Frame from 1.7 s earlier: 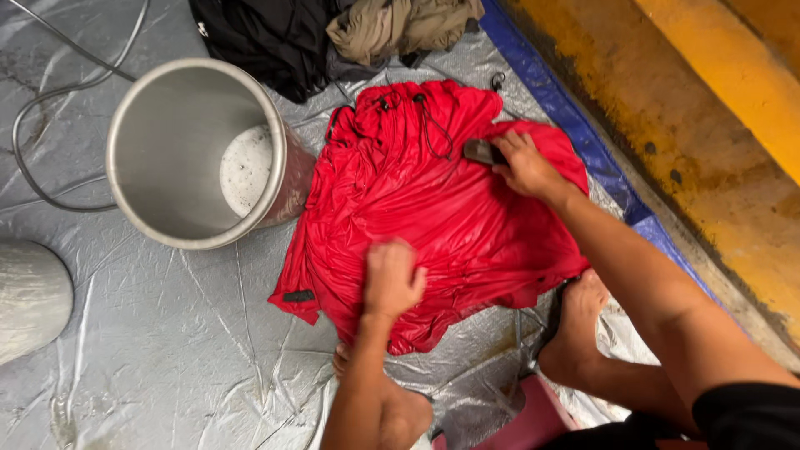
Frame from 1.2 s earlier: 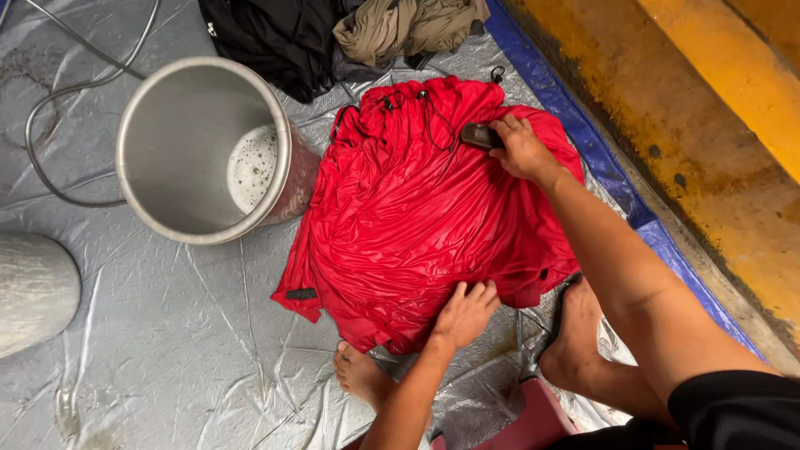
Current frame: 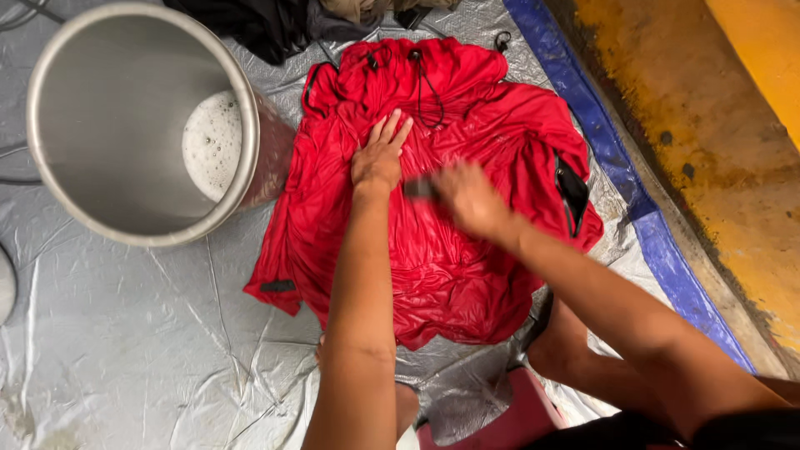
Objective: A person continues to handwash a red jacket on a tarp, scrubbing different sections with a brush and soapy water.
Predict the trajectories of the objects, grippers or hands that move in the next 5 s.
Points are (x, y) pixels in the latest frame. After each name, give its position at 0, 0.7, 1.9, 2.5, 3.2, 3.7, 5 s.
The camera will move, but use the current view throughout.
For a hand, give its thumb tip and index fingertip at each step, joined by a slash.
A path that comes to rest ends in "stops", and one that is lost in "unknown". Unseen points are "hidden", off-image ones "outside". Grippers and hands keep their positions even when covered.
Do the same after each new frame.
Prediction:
red jacket: (425, 200) (419, 211) (395, 223) (383, 240) (373, 258) (376, 245) (384, 232)
dark scrub brush: (428, 189) (427, 236) (530, 188) hidden hidden (554, 222) (554, 222)
left hand: (401, 161)/(416, 129) (397, 233)/(393, 194) (479, 268)/(477, 244) (461, 241)/(472, 236) (417, 254)/(415, 234) (487, 281)/(472, 250) (404, 266)/(402, 256)
right hand: (437, 215)/(426, 185) (435, 266)/(432, 256) (509, 218)/(517, 191) (504, 291)/(495, 260) (477, 287)/(472, 242) (494, 213)/(495, 192) (453, 298)/(449, 260)

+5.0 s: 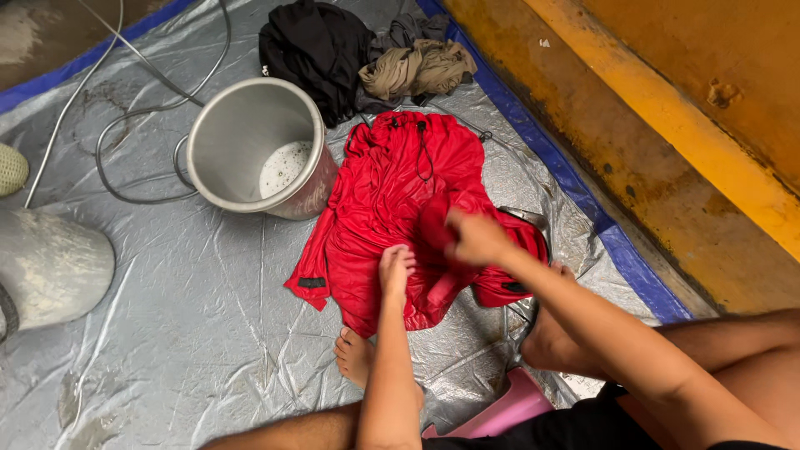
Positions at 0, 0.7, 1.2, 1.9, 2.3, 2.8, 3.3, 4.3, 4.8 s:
red jacket: (400, 219) (402, 219) (407, 223) (420, 213) (418, 215) (410, 218) (415, 217) stops
left hand: (415, 248)/(414, 245) (450, 240)/(444, 221) (451, 249)/(447, 248) (425, 304)/(412, 304) (483, 231)/(474, 224) (431, 222)/(430, 224) (453, 250)/(445, 247) (472, 272)/(464, 265) (471, 275)/(457, 261)
right hand: (450, 261)/(447, 238) (454, 209)/(443, 203) (501, 225)/(498, 224) (503, 125)/(509, 131) (474, 209)/(483, 208) (479, 210)/(486, 208) (475, 243)/(499, 237) (467, 261)/(482, 247) (478, 274)/(499, 244)

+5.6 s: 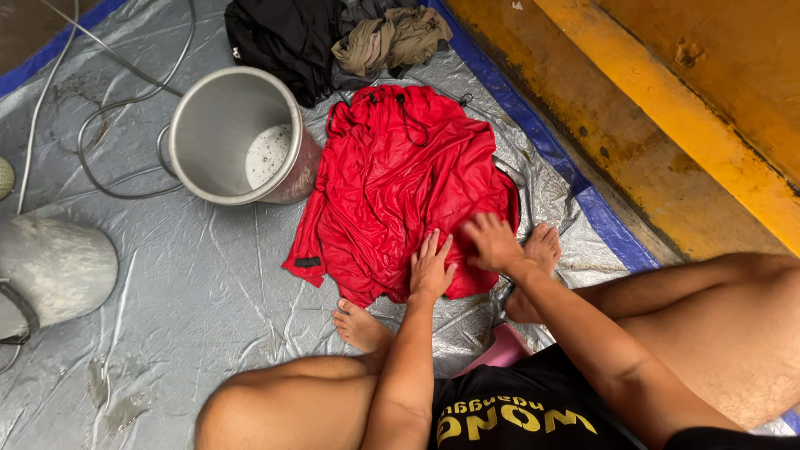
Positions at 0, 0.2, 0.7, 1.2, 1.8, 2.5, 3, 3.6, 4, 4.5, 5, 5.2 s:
red jacket: (402, 195) (400, 189) (405, 187) (400, 188) (404, 189) (403, 189) (401, 187) (397, 177) (386, 175) (395, 177) (401, 160) (399, 165)
dark scrub brush: (508, 171) (508, 171) (506, 178) (511, 139) (464, 135) (449, 193) (461, 229) (439, 120) (427, 127) (429, 173) (450, 210) (450, 193)
left hand: (459, 269)/(456, 238) (466, 274)/(457, 245) (481, 254)/(467, 216) (478, 255)/(468, 231) (484, 265)/(474, 234) (482, 265)/(471, 234) (436, 234)/(433, 212) (400, 187)/(395, 161) (445, 219)/(442, 195) (448, 240)/(450, 217) (445, 254)/(438, 219) (449, 251)/(437, 216)
right hand: (465, 271)/(466, 238) (471, 226)/(478, 222) (496, 192)/(508, 163) (507, 158)/(503, 130) (466, 158)/(443, 144) (457, 194)/(441, 197) (464, 246)/(460, 223) (440, 138)/(444, 116) (435, 142)/(432, 122) (424, 163)/(420, 165) (453, 215)/(431, 206) (449, 207)/(440, 204)

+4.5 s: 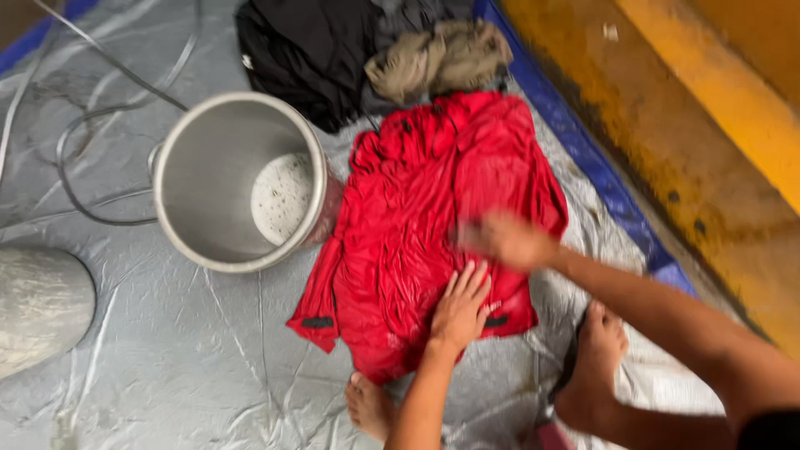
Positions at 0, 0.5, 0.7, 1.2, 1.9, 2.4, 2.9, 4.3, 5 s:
red jacket: (428, 231) (437, 213) (434, 219) (431, 230) (430, 230) (426, 222) (433, 219) (449, 228) (456, 239)
dark scrub brush: (474, 236) (498, 287) (500, 265) (505, 332) (496, 313) (487, 266) (613, 189) (618, 319) (489, 197)
left hand: (487, 311)/(490, 281) (484, 330)/(477, 286) (488, 325)/(475, 280) (489, 338)/(480, 280) (493, 338)/(482, 288) (471, 313)/(468, 281) (448, 337)/(433, 333) (498, 343)/(500, 331) (494, 306)/(484, 285)
right hand: (469, 225)/(461, 223) (501, 293)/(473, 278) (499, 285)/(484, 275) (506, 330)/(512, 329) (504, 313)/(477, 296) (499, 297)/(495, 268) (602, 233)/(616, 200) (613, 327)/(591, 313) (488, 217)/(478, 184)

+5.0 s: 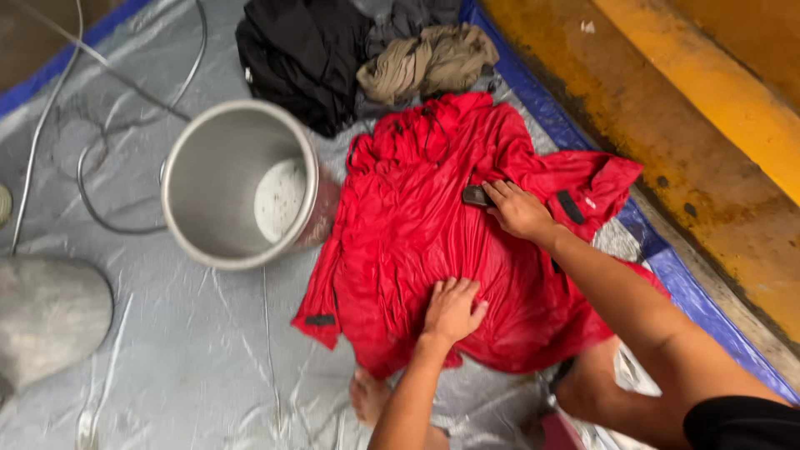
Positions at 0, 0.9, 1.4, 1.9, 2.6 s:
dark scrub brush: (481, 196) (478, 205) (470, 197) (456, 260) (431, 263)
left hand: (488, 301)/(479, 282) (453, 209)/(458, 181) (444, 187)/(456, 166) (428, 222)/(438, 198) (403, 258)/(430, 222)
right hand: (480, 215)/(470, 183) (486, 227)/(473, 204) (474, 221)/(465, 194) (462, 276)/(460, 266) (441, 283)/(426, 257)

